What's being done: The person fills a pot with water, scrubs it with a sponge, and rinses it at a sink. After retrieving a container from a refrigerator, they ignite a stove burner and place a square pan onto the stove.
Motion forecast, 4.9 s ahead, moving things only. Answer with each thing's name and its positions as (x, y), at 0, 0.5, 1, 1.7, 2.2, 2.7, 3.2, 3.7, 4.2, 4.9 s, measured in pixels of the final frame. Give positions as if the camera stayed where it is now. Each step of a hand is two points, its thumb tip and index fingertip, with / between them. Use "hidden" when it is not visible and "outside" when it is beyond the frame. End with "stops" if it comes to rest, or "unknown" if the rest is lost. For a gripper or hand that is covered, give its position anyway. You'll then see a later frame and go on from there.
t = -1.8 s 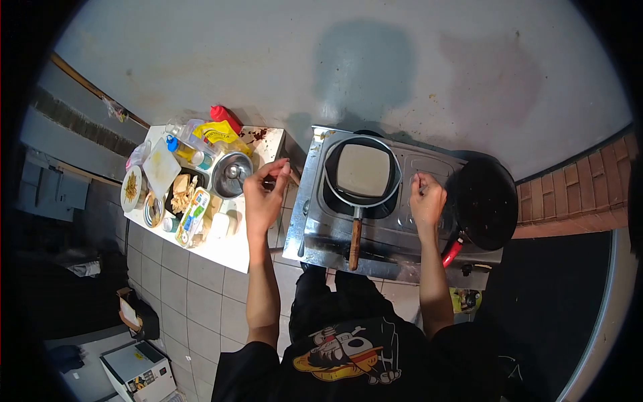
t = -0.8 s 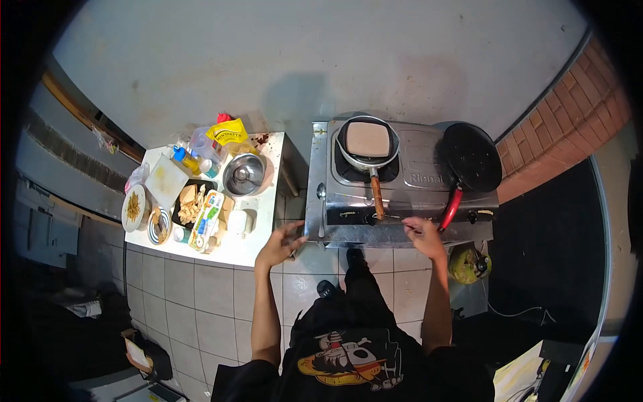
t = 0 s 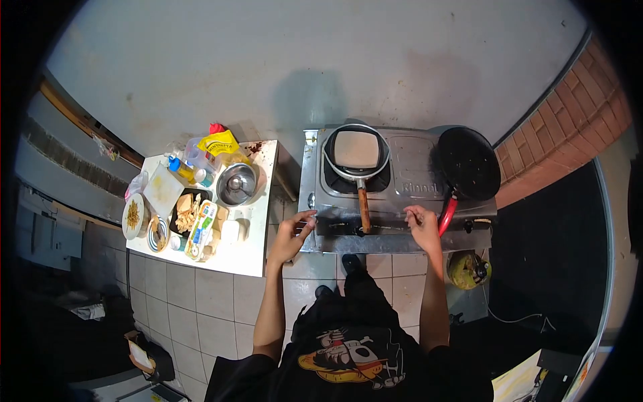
left hand: (314, 220)/(314, 210) (335, 184)/(334, 180) (332, 149)/(328, 148) (332, 147)/(328, 148) (333, 147)/(327, 149) (334, 147)/(328, 151) (334, 148)/(329, 150) (333, 148)/(328, 151) (324, 144)/(321, 146) (315, 142)/(313, 144)
right hand: (408, 211)/(405, 209) (387, 152)/(390, 153) (378, 148)/(385, 150) stops

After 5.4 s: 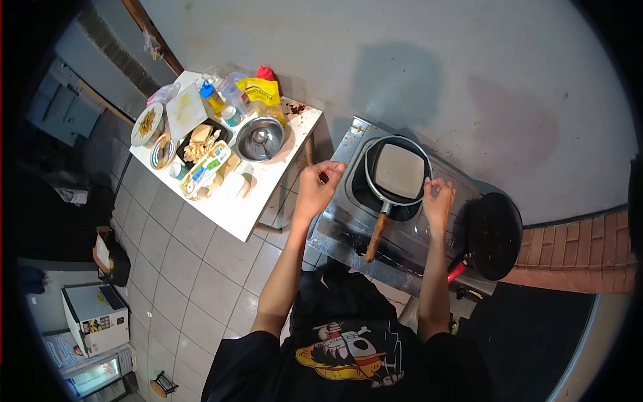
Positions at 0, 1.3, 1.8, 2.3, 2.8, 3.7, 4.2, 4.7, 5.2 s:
left hand: (341, 164)/(343, 165) (325, 222)/(332, 220) (293, 215)/(307, 211) (339, 229)/(342, 225) (366, 194)/(366, 192) (380, 173)/(372, 166) stops
right hand: (428, 178)/(431, 184) (411, 233)/(419, 231) (420, 258)/(426, 254) (423, 251)/(425, 246) (439, 201)/(439, 203) (431, 175)/(435, 176) stops

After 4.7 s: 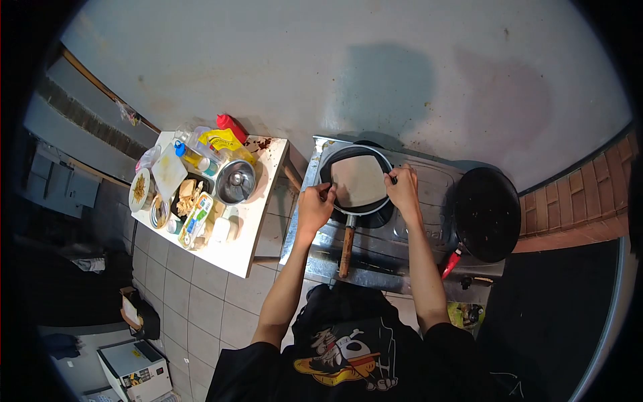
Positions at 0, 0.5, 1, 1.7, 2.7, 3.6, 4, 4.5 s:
left hand: (335, 185)/(327, 183) (336, 186)/(327, 182) (338, 185)/(330, 180) (336, 184)/(327, 180) (335, 183)/(327, 179) (333, 178)/(329, 176) (332, 179)/(327, 174) (333, 178)/(329, 166)

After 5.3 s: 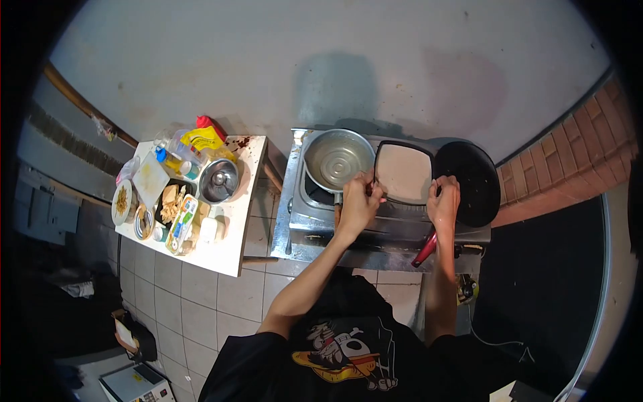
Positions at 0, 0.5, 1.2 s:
black square dish with beige mixture: (404, 173) (410, 204) (408, 209)
left hand: (378, 182)/(377, 172) (389, 212)/(390, 205) (386, 215)/(386, 206)
right hand: (434, 181)/(436, 184) (435, 215)/(436, 217) (432, 218)/(432, 219)

